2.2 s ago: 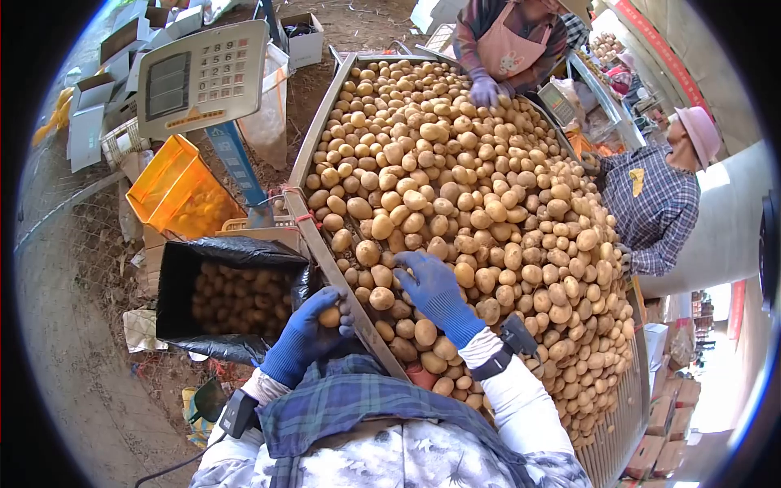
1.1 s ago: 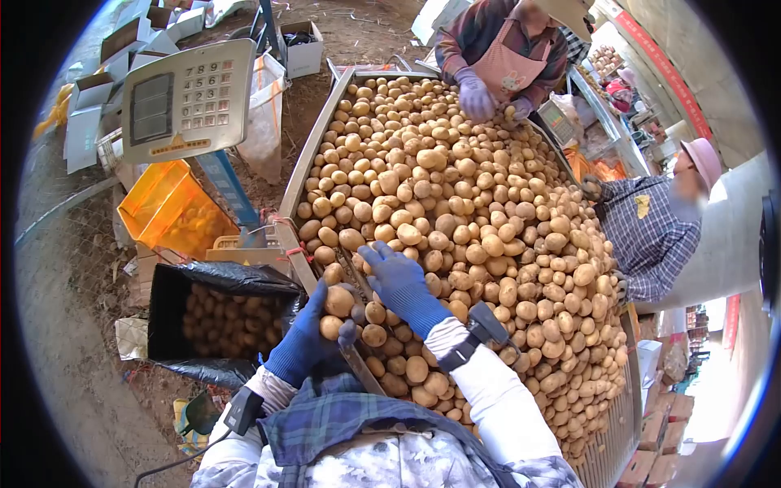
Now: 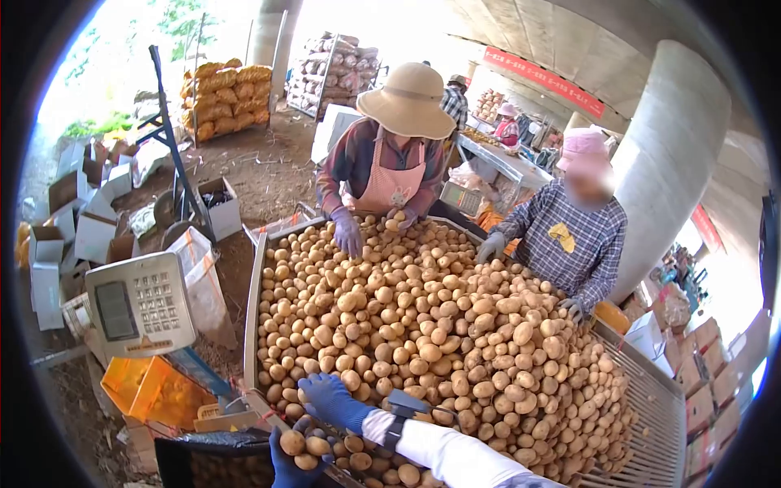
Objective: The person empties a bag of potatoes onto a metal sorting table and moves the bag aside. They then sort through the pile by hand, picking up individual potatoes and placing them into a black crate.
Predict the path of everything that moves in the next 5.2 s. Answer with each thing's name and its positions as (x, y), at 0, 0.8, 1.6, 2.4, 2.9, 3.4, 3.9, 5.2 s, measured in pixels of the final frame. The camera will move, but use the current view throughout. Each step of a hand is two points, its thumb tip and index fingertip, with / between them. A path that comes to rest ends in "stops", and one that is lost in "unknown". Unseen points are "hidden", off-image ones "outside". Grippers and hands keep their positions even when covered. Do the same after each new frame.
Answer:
small tan potato: (306, 461) (333, 487) hidden outside outside hidden hidden hidden
round tan potato: (293, 442) (318, 468) outside outside outside hidden hidden hidden
round tan potato: (318, 447) (346, 472) hidden outside outside hidden hidden hidden
oval tan potato: hidden (339, 453) hidden outside outside hidden hidden hidden
left hand: (272, 426)/(304, 419) (300, 453)/(339, 445) outside outside outside/(234, 485) outside outside (292, 435)/(302, 427)
right hand: (307, 402)/(304, 388) (374, 453)/(366, 442) outside outside outside (349, 486)/(349, 479) (343, 390)/(339, 377) (340, 369)/(340, 357)

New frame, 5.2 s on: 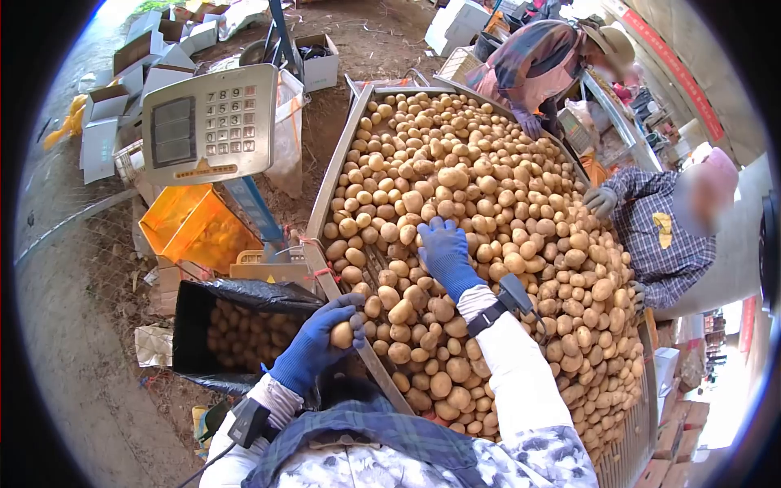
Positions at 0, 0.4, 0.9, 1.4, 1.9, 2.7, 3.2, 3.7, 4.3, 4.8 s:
oval tan potato: (343, 334) (356, 302) hidden hidden hidden hidden (331, 306) (298, 325) (298, 354) (243, 369)
oval tan potato: (422, 239) (369, 275) (357, 248) (366, 253) (365, 253) (363, 251) (314, 283) (286, 301) (286, 328) (228, 355)
round tan potato: hidden hidden hidden hidden hidden (437, 175) (339, 281) (310, 301) (309, 330) (243, 348)
round tan potato: hidden hidden hidden hidden hidden hidden hidden hidden (331, 320) (254, 340)
left hand: (347, 305)/(360, 299) (364, 264)/(375, 260) (369, 247)/(364, 241) (379, 257)/(370, 242) (380, 258)/(370, 242) (375, 254)/(368, 241) (292, 263)/(345, 258) (266, 284)/(313, 279) (265, 310)/(316, 308) (212, 342)/(242, 334)
right hand: (419, 245)/(424, 232) (393, 256)/(397, 237) (417, 217)/(405, 195) (424, 180)/(417, 165) (431, 155)/(433, 144) (433, 188)/(435, 169) (356, 279)/(350, 250) (388, 181)/(386, 167) (341, 311)/(329, 288) (413, 234)/(414, 215)

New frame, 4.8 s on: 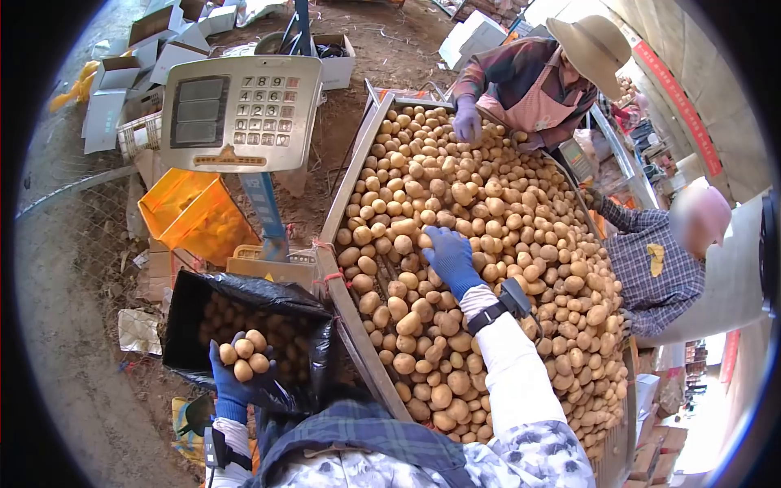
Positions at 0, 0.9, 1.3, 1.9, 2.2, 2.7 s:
small tan potato: (426, 240) (324, 352) (311, 356) (300, 364) (305, 363) (316, 361)
oval tan potato: hidden hidden hidden (412, 233) (391, 239) (329, 339)
left hand: (212, 339)/(244, 333) (318, 336)/(331, 332) (308, 334)/(320, 326) (298, 333)/(311, 331) (300, 334)/(316, 331) (312, 330)/(328, 321)
right hand: (425, 248)/(428, 230) (384, 254)/(394, 225) (376, 305)/(376, 283) (413, 242)/(413, 228) (391, 239)/(391, 230) (358, 264)/(360, 250)

